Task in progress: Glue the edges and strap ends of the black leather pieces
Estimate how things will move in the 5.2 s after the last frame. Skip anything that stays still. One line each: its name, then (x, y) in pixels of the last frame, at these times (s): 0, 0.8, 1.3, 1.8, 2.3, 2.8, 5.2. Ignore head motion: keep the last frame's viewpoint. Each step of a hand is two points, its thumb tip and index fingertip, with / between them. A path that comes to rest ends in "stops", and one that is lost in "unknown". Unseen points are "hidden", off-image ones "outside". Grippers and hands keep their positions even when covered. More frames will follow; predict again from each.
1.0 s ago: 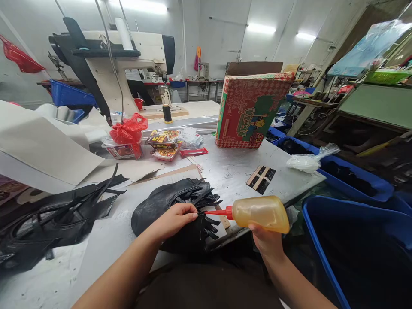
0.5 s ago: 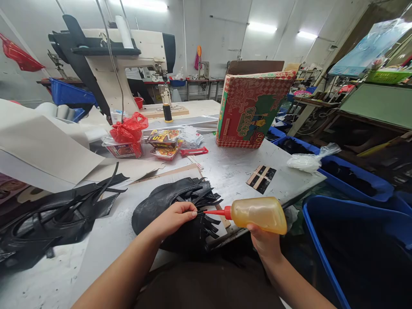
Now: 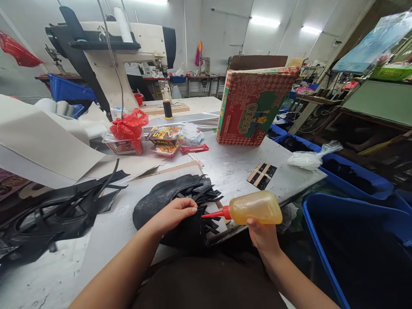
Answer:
yellow glue bottle with red nozzle: (257, 210) (259, 211) (254, 181) (218, 155) (212, 154) (216, 157) hidden
black leather piece with straps: (164, 210) (165, 209) (170, 214) (169, 209) (169, 208) (168, 207) outside
left hand: (199, 211)/(195, 214) (195, 212)/(194, 216) (183, 178)/(182, 175) (181, 177)/(185, 175) (182, 176)/(184, 174) (183, 175)/(184, 174) outside

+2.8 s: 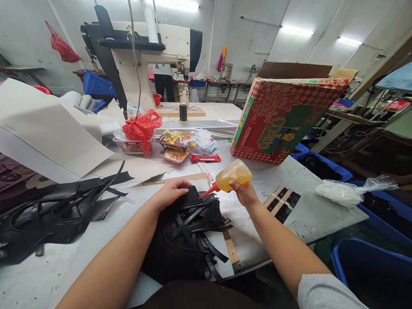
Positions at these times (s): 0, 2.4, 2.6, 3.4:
yellow glue bottle with red nozzle: (232, 176) hidden hidden (272, 243)
black leather piece with straps: (167, 228) outside outside outside
left hand: (190, 192)/(192, 188) outside outside outside

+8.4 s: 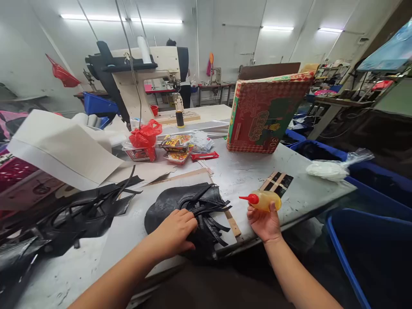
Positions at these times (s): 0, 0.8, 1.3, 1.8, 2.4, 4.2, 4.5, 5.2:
yellow glue bottle with red nozzle: (265, 201) (256, 191) (238, 203) (235, 214) (261, 220) (254, 225) (254, 230) (232, 169)
black leather piece with straps: (171, 210) (169, 215) (168, 215) (168, 218) (166, 222) (166, 223) (167, 224) (172, 222)
left hand: (190, 246)/(192, 233) (181, 209)/(186, 199) (185, 222)/(193, 220) (189, 243)/(193, 243) (198, 221)/(198, 228) (199, 220)/(197, 227) (198, 219)/(197, 226) (183, 196)/(177, 185)
right hand: (272, 202)/(257, 195) (263, 191)/(247, 188) (248, 200)/(228, 198) (246, 211)/(221, 211) (248, 229)/(262, 211) (249, 234)/(244, 220) (250, 246)/(249, 224) (233, 172)/(229, 168)

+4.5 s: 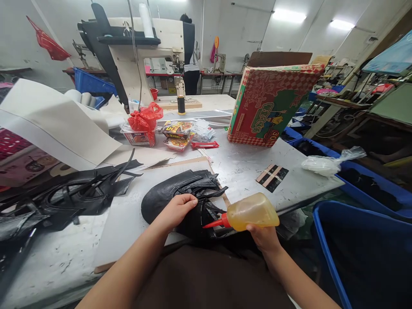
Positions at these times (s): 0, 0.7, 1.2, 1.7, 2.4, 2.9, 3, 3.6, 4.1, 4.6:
yellow glue bottle with red nozzle: (250, 213) (234, 156) (217, 148) (216, 150) (224, 156) (236, 154) (244, 153) (260, 192) (259, 195) (255, 195)
black leather piece with straps: (167, 204) (170, 203) (169, 201) (170, 203) (170, 200) (171, 199) (170, 200) (171, 212) (80, 263) (49, 277)
left hand: (199, 201)/(196, 208) (182, 180)/(176, 170) (185, 175)/(184, 172) (185, 175)/(185, 172) (184, 171)/(185, 173) (183, 169)/(183, 171) (183, 170)/(183, 170) (157, 216)/(148, 197) (69, 244)/(67, 228) (45, 252)/(48, 240)
right hand: (246, 226)/(246, 207) (234, 158)/(230, 155) (214, 151)/(215, 146) (212, 154)/(214, 148) (221, 161)/(221, 155) (235, 155)/(232, 151) (249, 152)/(239, 151) (267, 190)/(251, 185) (265, 195)/(250, 188) (260, 195)/(247, 187)

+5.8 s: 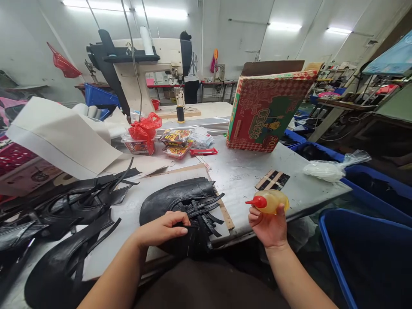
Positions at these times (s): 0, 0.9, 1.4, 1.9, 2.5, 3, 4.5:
yellow glue bottle with red nozzle: (271, 202) (264, 211) (259, 211) (258, 214) (258, 186) (238, 173) (243, 176)
left hand: (187, 230)/(185, 233) (202, 214)/(200, 220) (202, 214)/(199, 220) (202, 214)/(198, 219) (187, 215)/(190, 215) (172, 192)/(176, 185) (173, 192)/(179, 186)
right hand: (284, 204)/(262, 196) (254, 218)/(258, 205) (250, 218)/(250, 207) (252, 226)/(251, 209) (262, 190)/(253, 183) (239, 174)/(234, 170) (248, 176)/(238, 173)

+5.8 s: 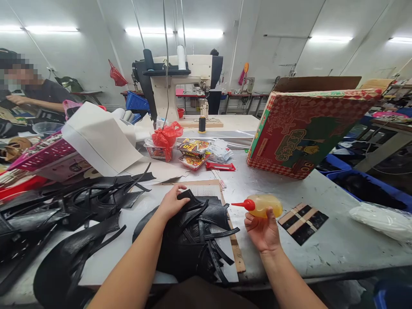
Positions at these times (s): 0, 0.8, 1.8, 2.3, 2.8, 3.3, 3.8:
yellow glue bottle with red nozzle: (263, 205) (226, 180) (227, 183) (234, 188) (256, 190) (291, 229) (285, 220)
left hand: (187, 199)/(186, 190) (192, 198)/(186, 194) (193, 199)/(188, 193) (192, 197)/(187, 193) (191, 196)/(186, 191) (162, 226)/(156, 207) (174, 218)/(173, 201)
right hand: (270, 208)/(258, 201) (220, 186)/(222, 175) (222, 189)/(225, 177) (228, 198)/(233, 183) (249, 196)/(253, 185) (304, 234)/(281, 219) (304, 227)/(273, 212)

